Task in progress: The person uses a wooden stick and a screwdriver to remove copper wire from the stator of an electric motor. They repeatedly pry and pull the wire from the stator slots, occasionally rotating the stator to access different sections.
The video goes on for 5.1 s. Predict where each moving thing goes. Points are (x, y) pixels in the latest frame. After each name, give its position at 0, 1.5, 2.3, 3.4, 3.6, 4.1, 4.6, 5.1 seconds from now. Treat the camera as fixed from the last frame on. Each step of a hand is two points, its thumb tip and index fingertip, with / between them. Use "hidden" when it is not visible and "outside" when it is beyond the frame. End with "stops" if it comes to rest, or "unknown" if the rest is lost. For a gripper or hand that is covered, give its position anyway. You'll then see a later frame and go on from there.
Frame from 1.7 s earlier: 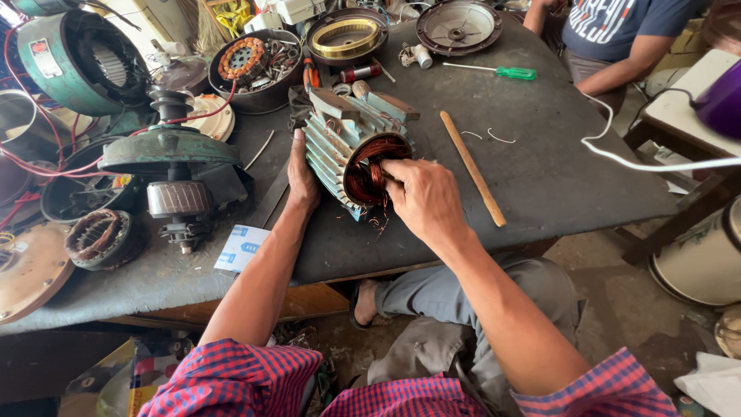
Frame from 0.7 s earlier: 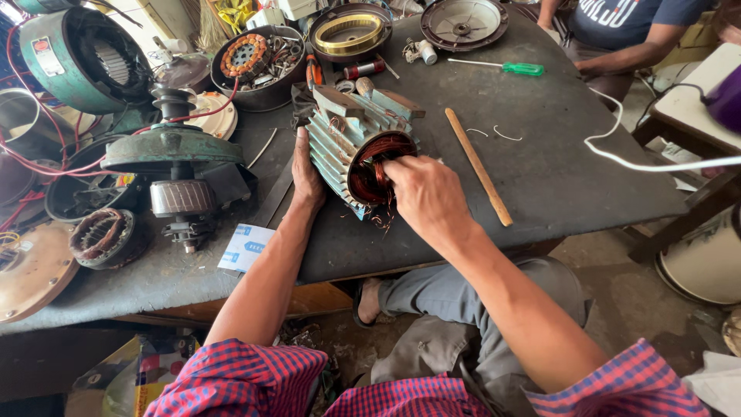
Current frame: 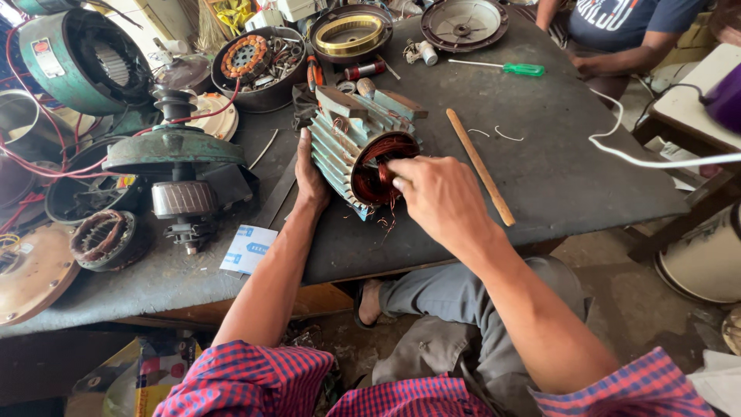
finned motor stator with copper windings: (362, 148) (365, 149) (370, 149) (379, 152) (384, 152) (393, 155) (399, 155) (401, 155)
yellow-handled screwdriver: hidden hidden (410, 181) (425, 194) (431, 192) (437, 203) stops
left hand: (300, 133)/(328, 123) (302, 133)/(332, 124) (307, 133)/(336, 125) (314, 133)/(345, 122) (317, 133)/(349, 122) (324, 133)/(358, 128) (330, 134)/(362, 130) (331, 134)/(364, 130)
right hand: (396, 181)/(389, 164) (399, 183)/(393, 166) (417, 190)/(407, 172) (434, 210)/(426, 188) (441, 196)/(434, 180) (440, 211)/(434, 191) stops

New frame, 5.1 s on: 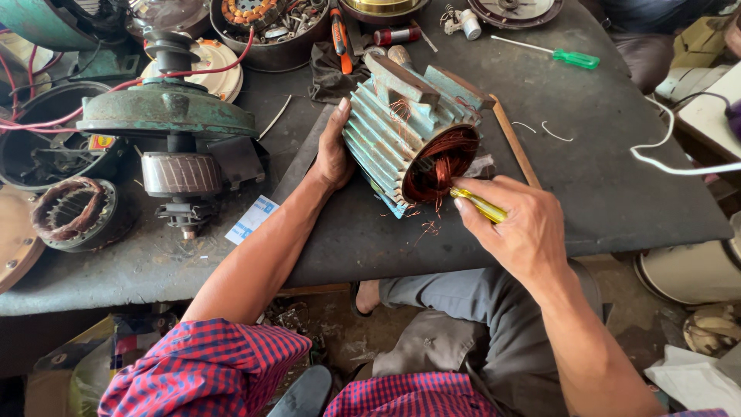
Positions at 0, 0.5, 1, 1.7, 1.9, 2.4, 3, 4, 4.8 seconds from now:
yellow-handled screwdriver: (465, 197) (464, 200) (456, 204) (448, 204) (448, 200) (445, 195) (440, 206) (444, 210) (525, 232)
right hand: (460, 202)/(461, 181) (456, 203)/(458, 182) (447, 206)/(448, 188) (440, 204)/(444, 185) (437, 202)/(441, 187) (432, 199)/(442, 190) (430, 204)/(440, 198) (444, 216)/(445, 199) (525, 252)/(528, 216)

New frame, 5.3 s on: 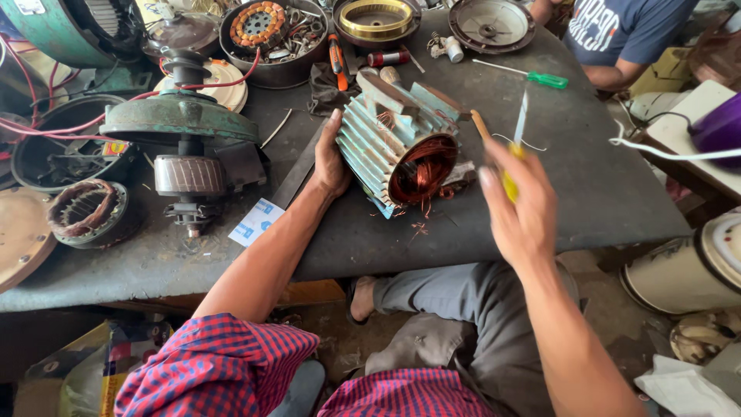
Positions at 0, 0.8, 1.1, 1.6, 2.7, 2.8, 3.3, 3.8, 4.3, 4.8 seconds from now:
finned motor stator with copper windings: (397, 142) (376, 150) (378, 146) (376, 148) (367, 131) (370, 127) (372, 140) (395, 140) (423, 122) (423, 120)
yellow-handled screwdriver: (515, 153) (454, 101) (457, 98) (439, 137) (402, 88) (420, 59) (421, 65) (470, 88) (483, 55) (483, 57)
left hand: (333, 115)/(366, 112) (302, 135)/(322, 115) (331, 89)/(335, 30) (395, 119)/(417, 58) (376, 64)/(374, 38) (362, 62)/(349, 43) (330, 110)/(304, 75) (368, 96)/(340, 51) (415, 113)/(374, 53) (410, 103)/(355, 51)
right hand: (488, 174)/(494, 146) (418, 118)/(431, 91) (422, 117)/(436, 92) (390, 175)/(409, 131) (408, 113)/(392, 95) (426, 81)/(405, 67) (415, 98)/(399, 67) (411, 138)/(452, 75) (457, 95)/(458, 62) (461, 88)/(460, 57)

